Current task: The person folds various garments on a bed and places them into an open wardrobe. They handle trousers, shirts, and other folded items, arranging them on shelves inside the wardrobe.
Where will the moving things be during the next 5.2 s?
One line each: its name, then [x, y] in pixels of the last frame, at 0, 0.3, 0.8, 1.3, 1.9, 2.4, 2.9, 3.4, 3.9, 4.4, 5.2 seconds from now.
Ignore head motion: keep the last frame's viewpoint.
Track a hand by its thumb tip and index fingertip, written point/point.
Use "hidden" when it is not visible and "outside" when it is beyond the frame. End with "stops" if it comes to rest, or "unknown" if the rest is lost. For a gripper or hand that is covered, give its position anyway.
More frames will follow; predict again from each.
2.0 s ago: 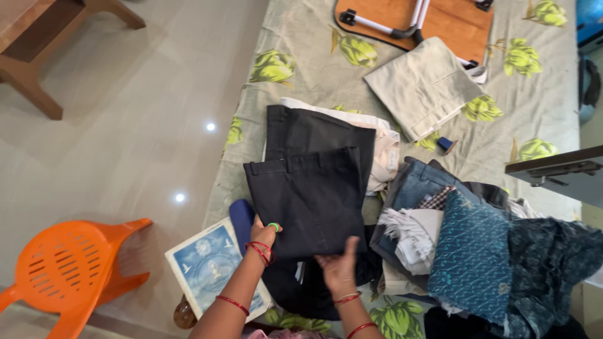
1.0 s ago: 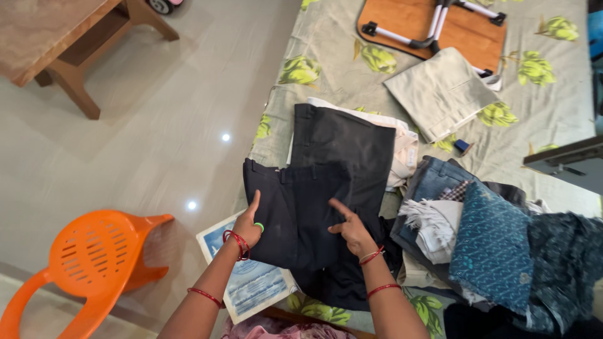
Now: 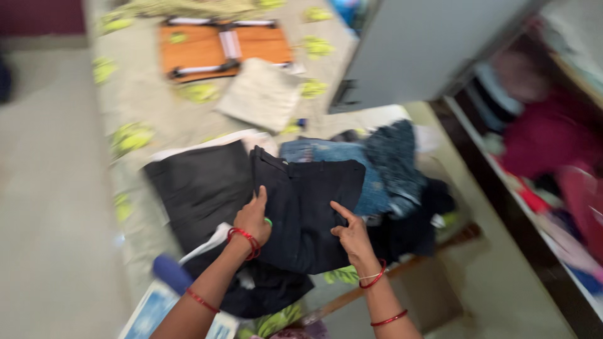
navy folded trousers: [306, 212] [387, 203] [509, 194] outside outside outside outside outside outside stops
left hand: [262, 221]/[261, 186] [341, 198]/[356, 158] [458, 174]/[486, 139] outside outside outside outside outside outside [580, 157]/[566, 142] [378, 173]/[384, 179]
right hand: [332, 234]/[330, 205] [412, 235]/[420, 204] [544, 241]/[569, 210] outside outside outside outside outside outside outside [477, 212]/[450, 209]

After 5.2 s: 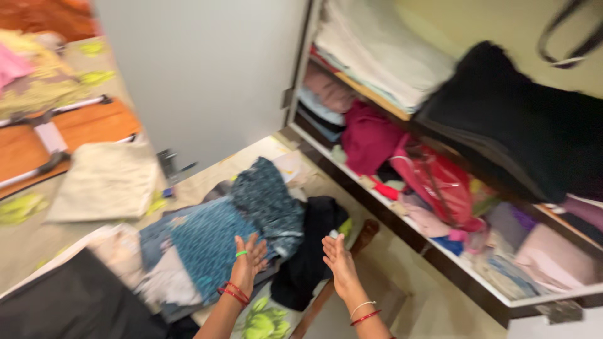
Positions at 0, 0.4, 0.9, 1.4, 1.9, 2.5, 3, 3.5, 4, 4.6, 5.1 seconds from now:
charcoal folded trousers: [71, 301] [71, 301] [71, 301] [71, 301] [77, 296] [55, 294] outside outside outside outside outside
left hand: [237, 238]/[256, 234] [159, 297]/[190, 281] outside/[124, 333] [120, 312]/[106, 318] [123, 315]/[97, 317] outside outside outside outside outside outside
right hand: [343, 237]/[327, 238] [275, 259]/[260, 265] [193, 281]/[188, 294] [157, 275]/[163, 283] [141, 275]/[153, 266] [93, 261]/[91, 261] [64, 322]/[39, 324] outside outside [168, 331]/outside outside/[155, 320]

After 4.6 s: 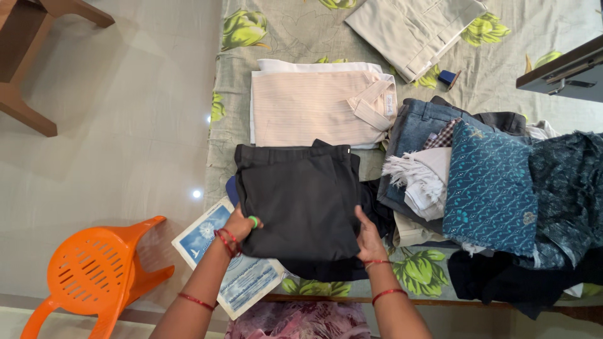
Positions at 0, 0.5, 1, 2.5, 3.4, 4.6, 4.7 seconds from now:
charcoal folded trousers: [300, 202] [296, 201] [321, 187] [500, 273] hidden outside outside
left hand: [260, 223]/[257, 201] [260, 216]/[230, 182] [311, 235]/[331, 205] [459, 270]/[522, 240] unknown
right hand: [359, 207]/[344, 206] [328, 217]/[352, 185] [329, 224]/[326, 207] [519, 316]/[551, 277] unknown

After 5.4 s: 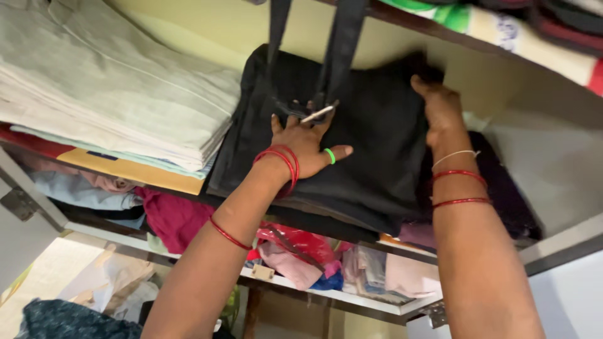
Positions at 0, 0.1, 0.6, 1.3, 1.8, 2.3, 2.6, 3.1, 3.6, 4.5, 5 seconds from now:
charcoal folded trousers: [339, 127] [339, 126] [348, 130] [333, 148] [333, 148] [333, 148] [333, 148] [333, 148] hidden hidden hidden
left hand: [351, 152]/[333, 108] [351, 152]/[329, 119] [338, 146]/[330, 118] [289, 205]/[278, 165] [258, 266]/[268, 229] outside outside outside outside outside outside
right hand: [417, 80]/[425, 83] [420, 90]/[444, 71] [343, 139]/[349, 123] [341, 204]/[346, 172] [328, 295]/[333, 258] outside outside outside outside outside outside

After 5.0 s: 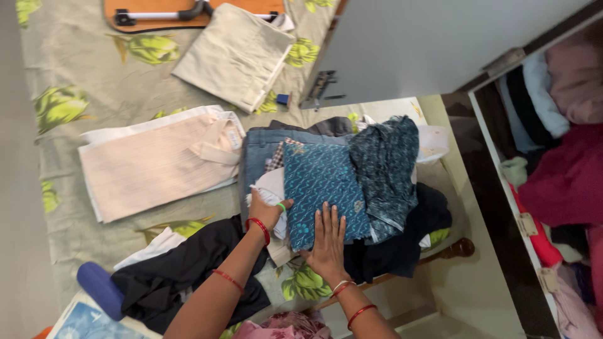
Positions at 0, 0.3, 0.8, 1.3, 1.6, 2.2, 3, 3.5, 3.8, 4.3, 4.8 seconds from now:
bundle of teal, white and checkered cloths: [318, 193] [336, 183] [398, 179] [385, 182] [295, 164] [141, 206] stops
blue folded trousers: [264, 151] [264, 151] [264, 151] [264, 151] [264, 151] [264, 151] [264, 151] [264, 151] [296, 166] [308, 147] [305, 170]
left hand: [293, 200]/[254, 185] [343, 186]/[312, 176] [353, 200]/[353, 170] [316, 199]/[328, 191] [267, 178]/[276, 165] [177, 259]/[182, 253] [240, 209]/[245, 207] [250, 200]/[254, 210] [265, 205]/[261, 203] [247, 173]/[270, 187] [282, 185]/[278, 171]
right hand: [296, 247]/[318, 209] [320, 226]/[351, 203] [414, 200]/[414, 192] [388, 207]/[405, 196] [340, 199]/[348, 195] outside/[182, 334] [156, 331]/[152, 330] [233, 230]/[233, 223] [275, 223]/[275, 199] [312, 181]/[312, 172] [296, 228]/[290, 232]

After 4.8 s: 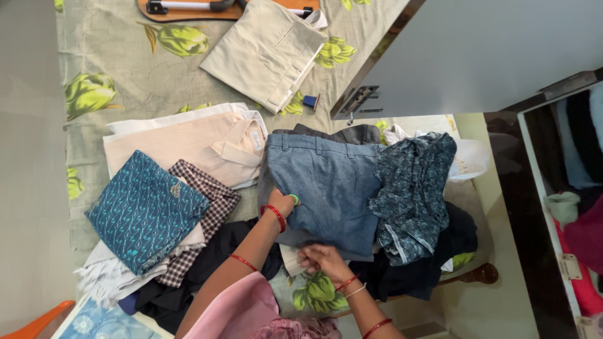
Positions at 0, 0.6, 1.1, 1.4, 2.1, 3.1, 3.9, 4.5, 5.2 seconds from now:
blue folded trousers: [325, 191] [317, 198] [321, 204] [321, 224] [317, 250] outside outside outside outside
left hand: [298, 199]/[294, 183] [274, 210]/[277, 208] [284, 199]/[265, 177] [288, 228]/[267, 184] [292, 241]/[309, 209] outside outside outside outside
right hand: [310, 247]/[303, 250] [376, 199]/[361, 197] [356, 214]/[357, 202] [333, 229]/[370, 208] [330, 256]/[336, 223] outside unknown

